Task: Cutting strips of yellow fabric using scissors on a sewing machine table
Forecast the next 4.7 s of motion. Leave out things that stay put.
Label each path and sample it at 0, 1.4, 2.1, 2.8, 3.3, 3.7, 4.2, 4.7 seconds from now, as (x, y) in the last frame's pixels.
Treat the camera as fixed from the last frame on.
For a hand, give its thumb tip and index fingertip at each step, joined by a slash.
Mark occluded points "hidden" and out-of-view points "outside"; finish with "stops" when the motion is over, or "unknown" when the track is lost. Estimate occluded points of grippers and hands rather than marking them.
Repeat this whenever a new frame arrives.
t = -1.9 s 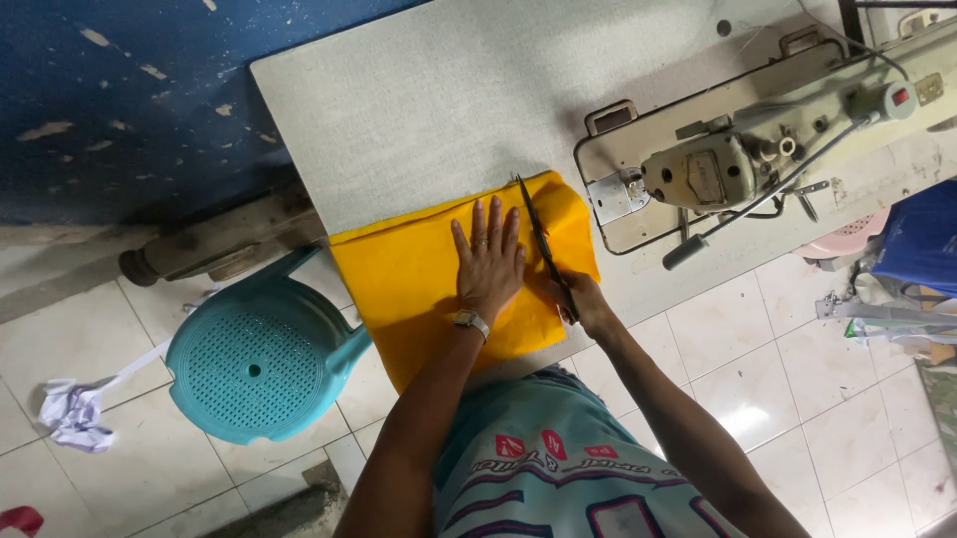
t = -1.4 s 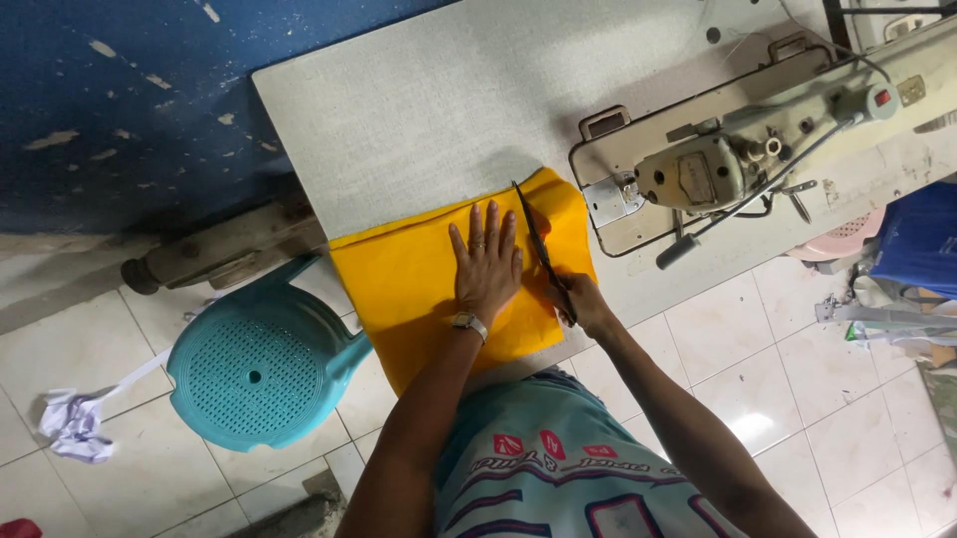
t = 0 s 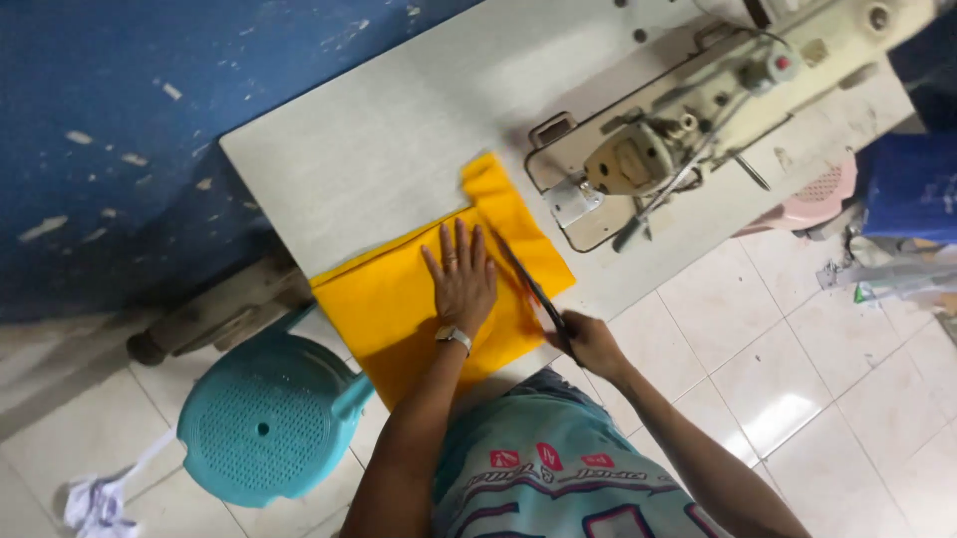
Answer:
black scissors: (544, 303) (698, 208) stops
large folded yellow fabric: (419, 309) (419, 309) (419, 309) (448, 317) (464, 327) (497, 328) (508, 326) (451, 277)
left hand: (491, 261)/(480, 230) (486, 257)/(487, 218) (478, 259)/(470, 228) (546, 264)/(541, 232) (554, 277)/(559, 242) (452, 335)/(446, 300) (380, 318)/(369, 289) (290, 225)/(277, 191)
right hand: (541, 336)/(560, 339) (609, 273)/(613, 257) (494, 132)/(513, 116) (561, 318)/(562, 323) (574, 290)/(571, 285) (633, 281)/(637, 279) (669, 283)/(672, 282) (615, 272)/(617, 274)

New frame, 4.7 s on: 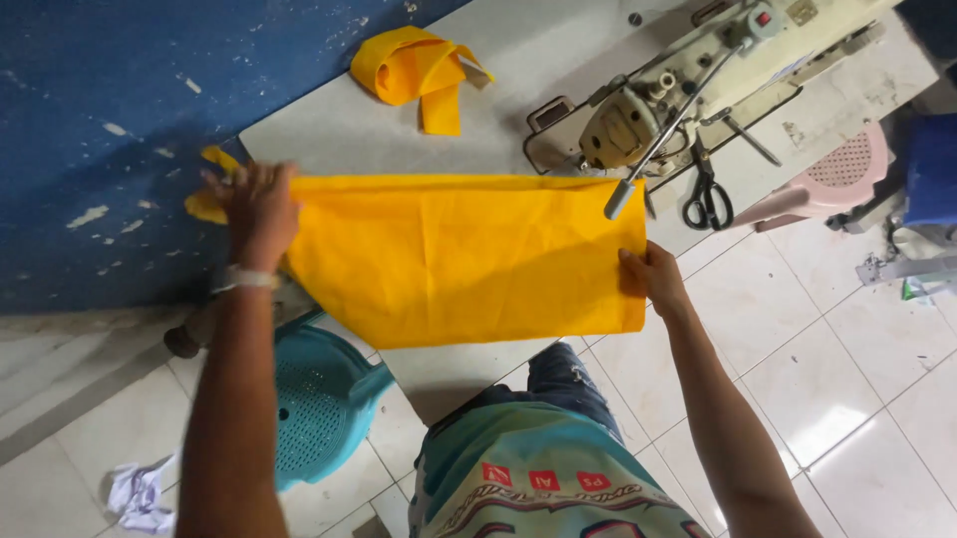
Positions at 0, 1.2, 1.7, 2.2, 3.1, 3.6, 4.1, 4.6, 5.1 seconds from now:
black scissors: (706, 185) (706, 185) (706, 185) (706, 185) (713, 215) (610, 374) (583, 369) stops
large folded yellow fabric: (456, 259) (472, 284) (450, 281) (441, 282) (440, 264) stops
left hand: (302, 204)/(289, 171) (404, 280)/(398, 247) (436, 292)/(443, 258) (544, 244)/(542, 212) (531, 213)/(527, 186) (527, 237)/(523, 208) (531, 247)/(527, 214) (524, 250)/(519, 232) (532, 267)/(523, 234)
right hand: (617, 247)/(621, 251) (620, 258)/(625, 261) (545, 247)/(552, 252) (554, 257)/(555, 258) (707, 246)/(712, 239) (597, 387)/(595, 408) (569, 388)/(580, 398) stops

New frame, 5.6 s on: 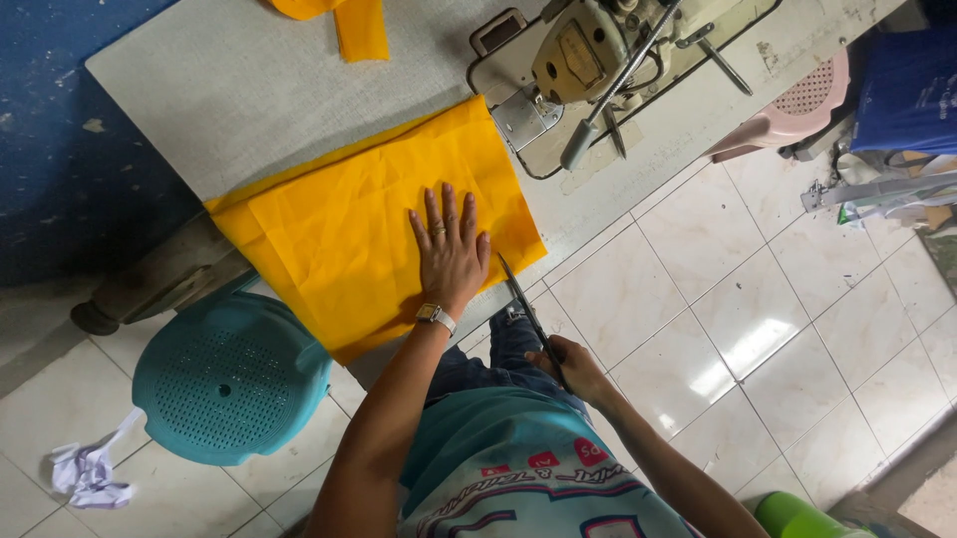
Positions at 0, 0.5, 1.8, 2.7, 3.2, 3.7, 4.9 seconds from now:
black scissors: (535, 329) (536, 328) (533, 324) (532, 327) (533, 327) (527, 316) (513, 302)
left hand: (484, 231)/(472, 191) (479, 230)/(473, 193) (471, 227)/(467, 189) (459, 178)/(451, 141) (464, 180)/(451, 140) unknown
right hand: (525, 356)/(539, 364) (525, 355)/(540, 360) (517, 355)/(532, 357) (521, 355)/(530, 359) (527, 360)/(537, 363) (514, 350)/(527, 354) (499, 340)/(515, 346)

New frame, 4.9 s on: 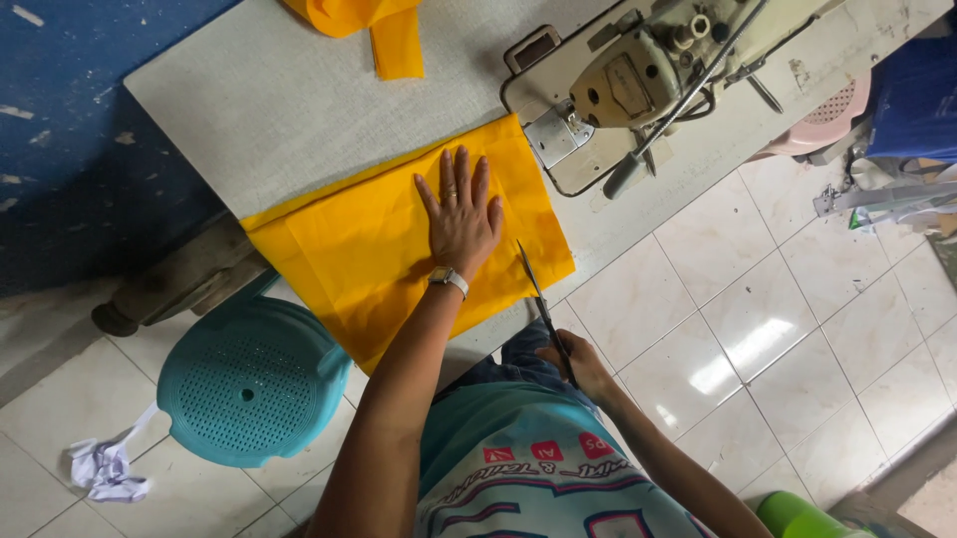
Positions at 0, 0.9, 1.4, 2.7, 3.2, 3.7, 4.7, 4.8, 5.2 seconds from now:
black scissors: (547, 318) (543, 308) (541, 301) (531, 273) (524, 266) (523, 262) (513, 247) stops
left hand: (496, 197)/(486, 156) (494, 196)/(484, 158) (485, 193)/(473, 155) (468, 191)/(464, 150) stops
right hand: (530, 353)/(546, 359) (530, 346)/(542, 351) (531, 335)/(542, 344) (522, 304)/(528, 314) (509, 291)/(517, 301) (506, 285)/(517, 297) (498, 266)/(504, 275) (500, 271)/(506, 280) (499, 266)/(511, 284)

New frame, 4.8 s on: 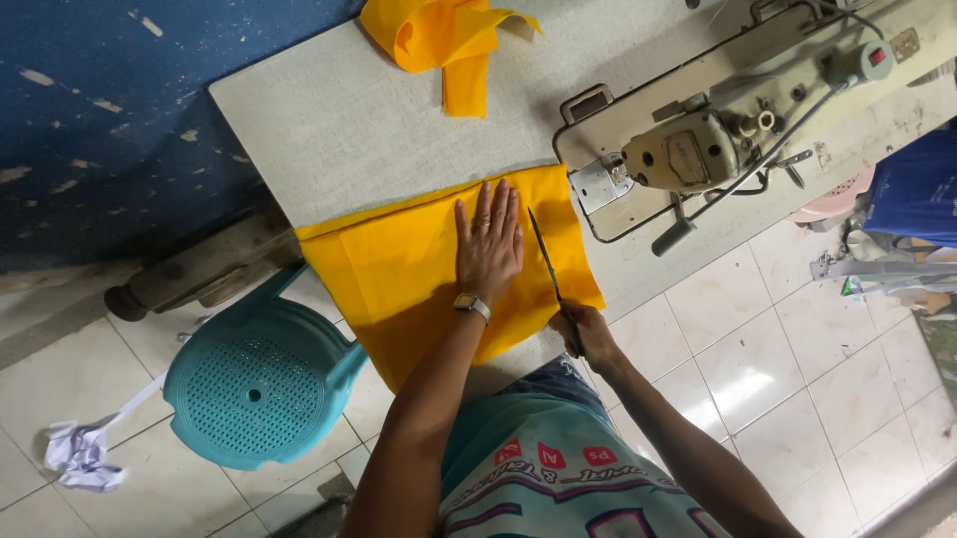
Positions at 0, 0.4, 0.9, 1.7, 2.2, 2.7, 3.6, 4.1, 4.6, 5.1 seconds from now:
black scissors: (556, 287) (557, 283) (555, 285) (561, 291) (559, 284) (556, 274) (551, 253) (548, 247) (547, 242) (551, 234)
right hand: (543, 306)/(547, 316) (544, 302)/(551, 320) (542, 303)/(547, 321) (545, 310)/(551, 321) (544, 303)/(551, 313) (547, 296)/(557, 308) (540, 277)/(553, 293) (537, 273)/(547, 284) (531, 265)/(543, 272) (546, 256)/(545, 263)

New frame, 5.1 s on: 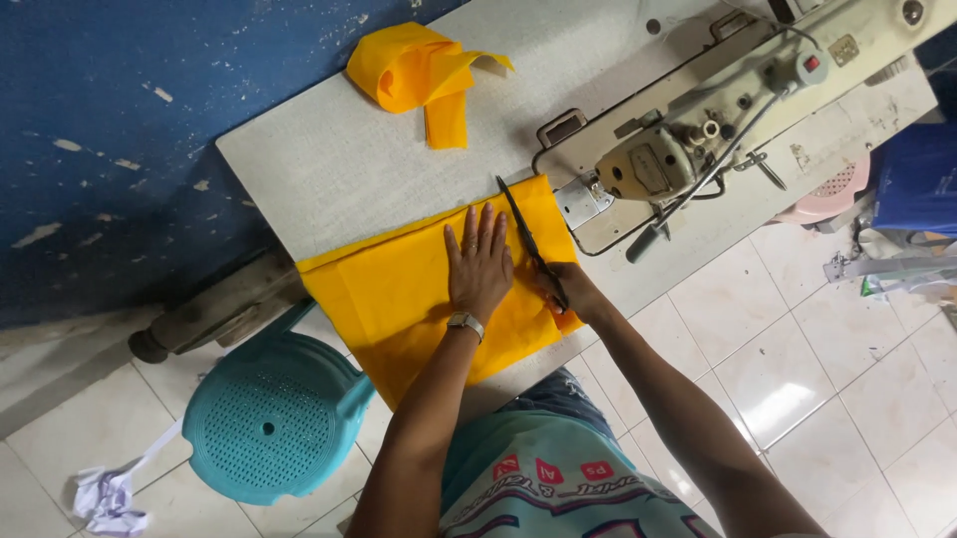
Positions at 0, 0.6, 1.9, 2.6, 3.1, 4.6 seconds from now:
black scissors: (534, 253) (706, 284) (697, 216) stops
large folded yellow fabric: (423, 296) (465, 303) (507, 479) outside outside outside
folded yellow fabric strip: (549, 233) (549, 233) (552, 236) (346, 134) stops
left hand: (506, 247)/(505, 213) (510, 249)/(510, 214) (446, 382)/(433, 374) (401, 483)/(365, 459) outside (729, 493)/(691, 437)
right hand: (532, 273)/(532, 280) (688, 312)/(697, 321) (560, 296)/(593, 258) (495, 470)/(479, 463) outside/(721, 525) (844, 436)/(812, 417)

